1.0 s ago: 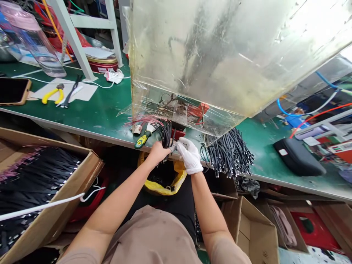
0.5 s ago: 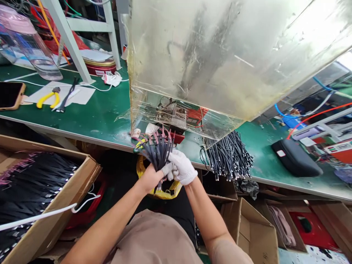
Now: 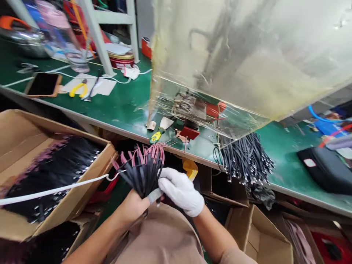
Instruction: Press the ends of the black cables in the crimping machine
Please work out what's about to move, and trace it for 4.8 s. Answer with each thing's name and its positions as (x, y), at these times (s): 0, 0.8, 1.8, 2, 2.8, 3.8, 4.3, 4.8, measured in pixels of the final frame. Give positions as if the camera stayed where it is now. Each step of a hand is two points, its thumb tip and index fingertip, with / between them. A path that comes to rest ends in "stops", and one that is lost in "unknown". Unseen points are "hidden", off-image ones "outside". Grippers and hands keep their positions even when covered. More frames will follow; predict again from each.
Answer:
bundle of black cables with pink wire ends: (142, 176) (65, 159) (66, 161) (64, 160) hidden hidden hidden hidden
scraper with yellow-green handle: (160, 131) (160, 131) (160, 131) (160, 131) (159, 131) (175, 119) (171, 120) (163, 128)
left hand: (163, 191)/(164, 188) (88, 152)/(80, 151) (93, 158)/(84, 154) (95, 157)/(93, 146) (158, 136)/(158, 133) (174, 121)/(174, 116) (174, 122)/(171, 120) (159, 134)/(158, 128)
right hand: (156, 184)/(153, 186) (187, 186)/(185, 173) (177, 181)/(179, 171) (174, 177)/(175, 170) (192, 158)/(195, 147) stops

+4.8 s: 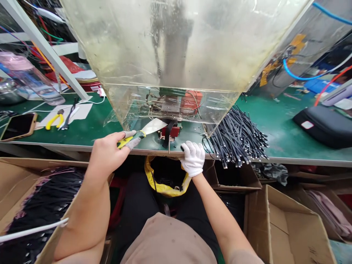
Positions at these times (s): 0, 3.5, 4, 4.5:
pair of black cables: hidden hidden (230, 135) (172, 140)
right hand: (183, 155)/(182, 144) (214, 125)/(217, 125) (233, 113)/(232, 113) (170, 166)/(170, 173)

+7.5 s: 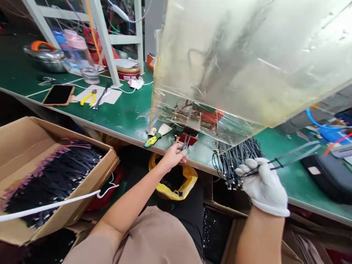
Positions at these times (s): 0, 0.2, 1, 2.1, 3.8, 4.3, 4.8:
pair of black cables: (185, 143) (185, 144) hidden (153, 157) (159, 189) (169, 191) (146, 179)
pair of black cables: (278, 161) (257, 166) (184, 164) (185, 148) (182, 146) stops
left hand: (187, 153)/(187, 151) (184, 157)/(186, 162) unknown
right hand: (260, 164)/(260, 163) (253, 164)/(250, 162) (181, 170)/(176, 171) (183, 135)/(182, 134) unknown

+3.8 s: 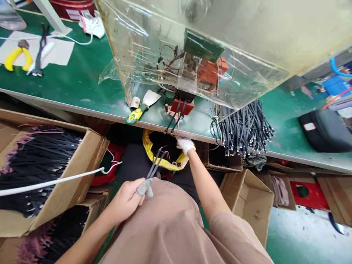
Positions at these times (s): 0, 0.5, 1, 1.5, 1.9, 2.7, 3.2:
pair of black cables: (155, 166) (166, 165) (135, 160) (169, 117) (171, 118) (157, 158) (162, 150)
pair of black cables: (176, 117) (176, 117) (176, 117) (178, 111) (176, 114) (171, 152) (176, 145)
left hand: (145, 191)/(145, 203) (159, 184)/(162, 189) (140, 189)/(144, 189) (184, 119)/(175, 116) (183, 127)/(177, 135) (166, 171)/(165, 179) (154, 159)/(153, 151)

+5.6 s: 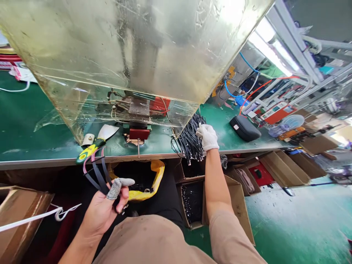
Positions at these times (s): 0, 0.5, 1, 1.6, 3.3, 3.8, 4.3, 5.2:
pair of black cables: (96, 178) (90, 182) (115, 158) (59, 173) (29, 190) (57, 172) (103, 145) (125, 144)
pair of black cables: (106, 175) (99, 177) (124, 153) (71, 164) (38, 177) (64, 166) (109, 142) (129, 142)
pair of black cables: (198, 137) (177, 146) (131, 155) (137, 163) (133, 151) (135, 145) (135, 145) (136, 142)
pair of black cables: hidden hidden hidden hidden hidden hidden (202, 120) (205, 134)
left hand: (121, 185)/(129, 186) (119, 188)/(129, 185) (142, 163)/(139, 168) (114, 167)/(111, 169) (80, 172)/(97, 172) (104, 164)/(101, 180) (132, 145)/(127, 147) (143, 148)/(141, 164)
right hand: (199, 123)/(200, 126) (182, 131)/(178, 134) (129, 178)/(132, 175) (137, 168)/(134, 169) (132, 135)/(131, 139) (189, 135)/(193, 133) (199, 117)/(200, 121) (197, 138)/(196, 135)

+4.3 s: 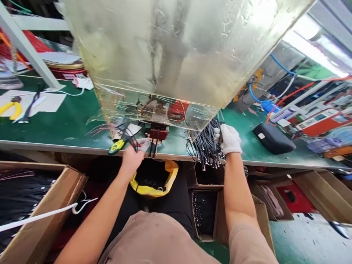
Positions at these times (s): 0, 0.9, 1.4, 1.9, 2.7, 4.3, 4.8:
pair of black cables: (128, 140) (145, 142) (128, 159) (110, 165) (46, 185) (126, 207) hidden
pair of black cables: (133, 139) (148, 140) (134, 156) (117, 160) (57, 176) (134, 203) hidden
pair of black cables: (153, 145) (155, 141) (151, 148) (138, 152) (99, 162) (150, 196) hidden
pair of black cables: (221, 125) (223, 138) (203, 132) (159, 157) (156, 146) (155, 142) (155, 142)
left hand: (151, 142)/(146, 145) (160, 147)/(157, 161) (149, 158)/(146, 176) unknown
right hand: (217, 122)/(218, 126) (213, 142)/(212, 139) (190, 151)/(187, 147) (155, 167)/(153, 167) (153, 132)/(150, 131) unknown

